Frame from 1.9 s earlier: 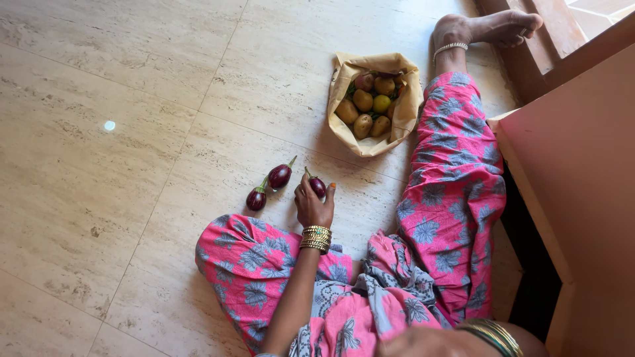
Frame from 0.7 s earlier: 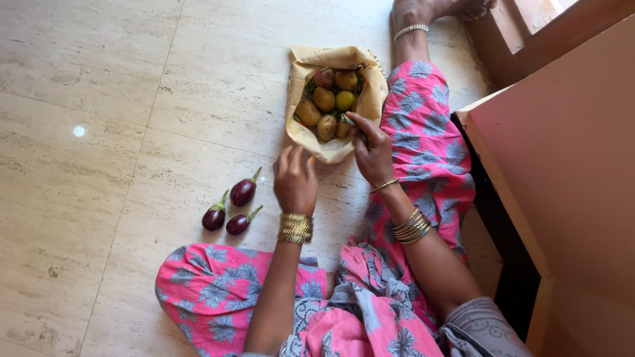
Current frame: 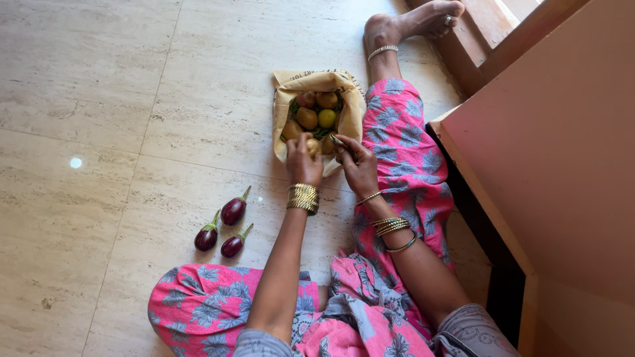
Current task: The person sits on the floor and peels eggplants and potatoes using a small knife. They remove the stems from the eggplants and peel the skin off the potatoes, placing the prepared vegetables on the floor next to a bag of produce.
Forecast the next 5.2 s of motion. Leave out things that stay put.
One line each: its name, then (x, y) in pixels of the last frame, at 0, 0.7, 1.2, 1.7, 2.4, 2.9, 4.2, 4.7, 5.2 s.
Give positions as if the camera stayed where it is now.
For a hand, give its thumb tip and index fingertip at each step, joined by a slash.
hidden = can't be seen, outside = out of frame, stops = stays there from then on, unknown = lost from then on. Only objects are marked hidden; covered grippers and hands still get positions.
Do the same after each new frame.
oval brown potato: (312, 148) (286, 229) (296, 232) (293, 230) (292, 231) (284, 228) (279, 233) (282, 239) (284, 243)
small checked cloth: (335, 141) (298, 223) (292, 221) (287, 233) (284, 223) (285, 237) (279, 249) (276, 244) (274, 244)
left hand: (318, 155)/(309, 140) (286, 234)/(285, 217) (307, 242)/(288, 217) (307, 241)/(289, 217) (302, 237)/(286, 213) (278, 234)/(286, 220) (264, 228)/(289, 227) stops
right hand: (340, 148)/(337, 137) (312, 227)/(302, 217) (308, 231)/(294, 223) (310, 240)/(292, 232) (302, 228)/(289, 222) (306, 237)/(290, 232) (299, 246)/(284, 242) stops

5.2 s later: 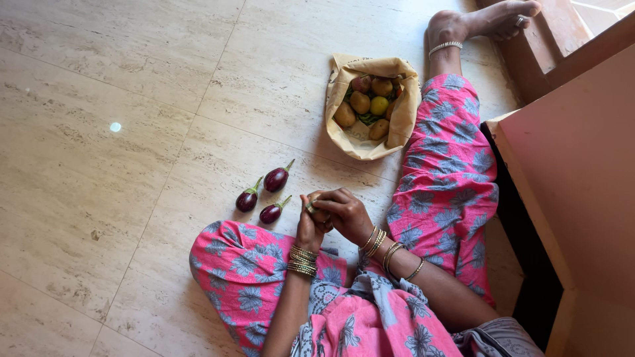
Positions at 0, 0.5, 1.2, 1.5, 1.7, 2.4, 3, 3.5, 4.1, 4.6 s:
oval brown potato: (317, 209) (313, 203) (327, 204) (311, 194) (322, 200) (315, 207) (315, 202) (316, 197) (325, 199) (311, 193)
small checked cloth: (311, 206) (316, 205) (323, 188) (311, 206) (325, 187) (315, 195) (312, 201) (313, 202) (322, 192) (313, 201)
left hand: (299, 196)/(321, 197) (296, 196)/(313, 185) (316, 200)/(323, 192) (300, 197)/(314, 191) (304, 197)/(320, 192) (299, 197)/(320, 197) (300, 197)/(321, 197) (303, 196)/(319, 193) (327, 204)/(323, 186) (307, 196)/(310, 185)
right hand: (329, 212)/(317, 202) (332, 209)/(319, 200) (336, 197)/(325, 186) (330, 208)/(316, 200) (336, 195)/(325, 185) (332, 201)/(319, 192) (330, 208)/(316, 197) (327, 207)/(317, 198) (336, 197)/(324, 188) (332, 204)/(319, 195)

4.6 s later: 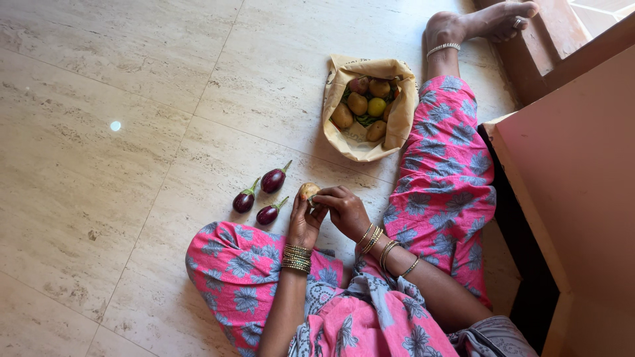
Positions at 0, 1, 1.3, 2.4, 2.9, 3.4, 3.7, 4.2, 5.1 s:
oval brown potato: (310, 193) (311, 204) (320, 203) (306, 196) (332, 209) stops
small checked cloth: (312, 201) (313, 197) (320, 190) (312, 202) (332, 187) (348, 183) (351, 188) (370, 266) (480, 226)
left hand: (305, 196)/(309, 185) (299, 196)/(313, 188) (311, 198)/(325, 195) (304, 198)/(305, 189) (335, 213)/(332, 198) (355, 251)/(344, 236) (353, 297)/(342, 273) (316, 307)/(316, 292) (273, 287)/(255, 268)
right hand: (330, 204)/(317, 196) (329, 201)/(318, 193) (332, 195)/(322, 187) (328, 202)/(317, 194) (339, 189)/(332, 180) (352, 181)/(346, 173) (354, 189)/(348, 179) (374, 267)/(372, 263) (484, 221)/(478, 212)

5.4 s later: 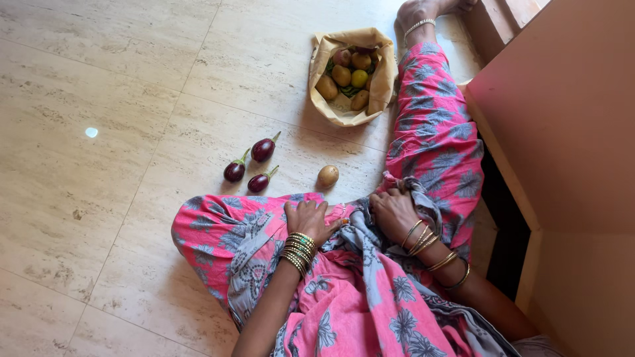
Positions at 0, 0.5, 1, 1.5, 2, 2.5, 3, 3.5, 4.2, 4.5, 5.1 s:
oval brown potato: (359, 100) (359, 100) (359, 100) (359, 100) (354, 91) (330, 131) (316, 157) (310, 159) (322, 164) (310, 157) (317, 161)
small checked cloth: (399, 186) (377, 156) (401, 162) (373, 90) (369, 88) (364, 105) (329, 150) (315, 165) (324, 149) (314, 164) (318, 155)
left hand: (346, 219)/(323, 203) (346, 225)/(334, 223) (378, 272)/(370, 223) (343, 126)/(337, 116) (358, 107)/(360, 76) (329, 133)/(326, 120) (322, 165)/(315, 147) (309, 161)/(307, 151) (308, 161)/(317, 155) (301, 158)/(306, 149) (302, 156)/(320, 158)
right hand: (374, 205)/(375, 200) (380, 158)/(380, 156) (401, 163)/(401, 161) (377, 88)/(375, 81) (374, 86)/(374, 77) (367, 104)/(365, 92) (340, 155)/(328, 145) (333, 166)/(321, 158) (335, 155)/(325, 146) (329, 167)/(319, 158) (330, 160)/(321, 153)

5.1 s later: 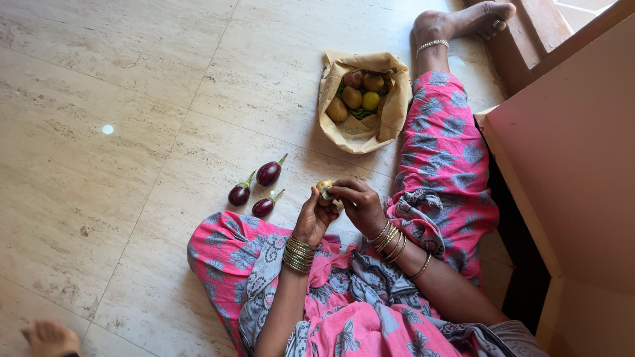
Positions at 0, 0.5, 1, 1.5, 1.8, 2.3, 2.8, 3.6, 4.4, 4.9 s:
left hand: (311, 188)/(329, 189) (322, 193)/(330, 184) (330, 198)/(328, 181) (321, 193)/(328, 186) (312, 188)/(323, 184) (315, 191)/(327, 187) (313, 190)/(325, 186) (318, 192)/(323, 186) (309, 191)/(314, 182) (312, 189)/(322, 182)

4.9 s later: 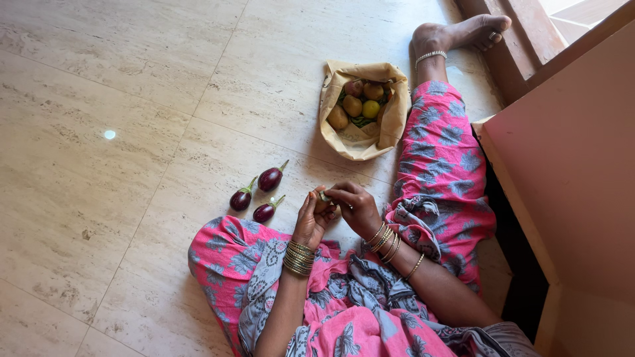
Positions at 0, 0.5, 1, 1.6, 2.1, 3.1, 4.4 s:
left hand: (312, 193)/(322, 186) (302, 193)/(319, 187) (303, 193)/(317, 191) (317, 197)/(323, 185) (329, 202)/(326, 187) (318, 197)/(325, 190) (322, 200)/(317, 178)

